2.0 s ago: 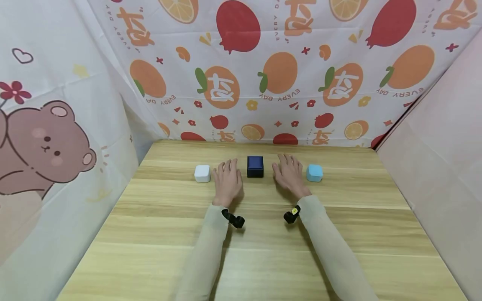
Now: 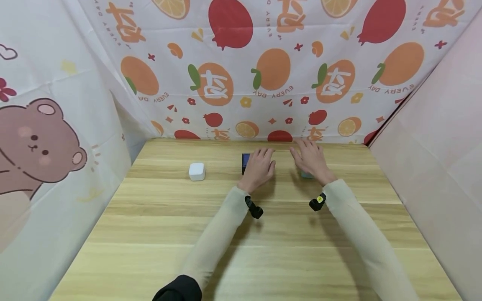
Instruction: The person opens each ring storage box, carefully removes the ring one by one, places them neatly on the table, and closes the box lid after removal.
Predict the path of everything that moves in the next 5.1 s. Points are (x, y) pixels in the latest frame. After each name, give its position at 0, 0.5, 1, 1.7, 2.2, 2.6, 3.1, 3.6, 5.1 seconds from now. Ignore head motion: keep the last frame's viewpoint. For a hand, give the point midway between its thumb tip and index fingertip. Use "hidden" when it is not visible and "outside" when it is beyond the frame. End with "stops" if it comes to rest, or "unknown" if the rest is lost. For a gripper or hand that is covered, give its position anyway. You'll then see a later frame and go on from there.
left hand: (263, 156) (270, 156) (275, 156) (281, 159) (285, 163) (288, 165) (290, 167) stops
right hand: (280, 144) (288, 145) (296, 147) (301, 155) (302, 158) (304, 160) (301, 162) (299, 163) (299, 167)

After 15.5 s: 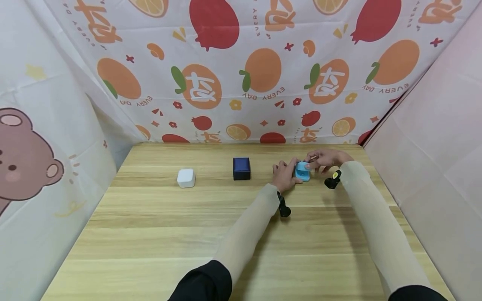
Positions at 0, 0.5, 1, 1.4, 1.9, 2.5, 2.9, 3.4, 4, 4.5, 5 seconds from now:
right hand: (294, 167) (294, 166) (294, 165) (294, 165) (294, 164) (293, 165) (292, 164) (293, 162) (294, 162) (296, 158) (296, 156)

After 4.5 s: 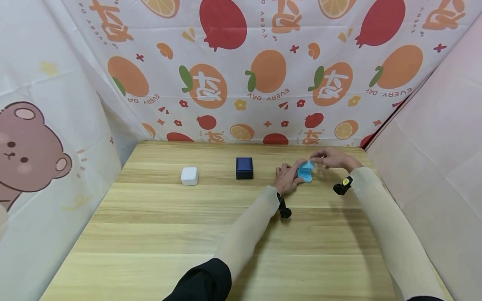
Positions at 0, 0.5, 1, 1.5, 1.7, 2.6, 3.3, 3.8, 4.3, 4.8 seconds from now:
right hand: (299, 159) (299, 157) (300, 162) (300, 167) (300, 169) (297, 177) stops

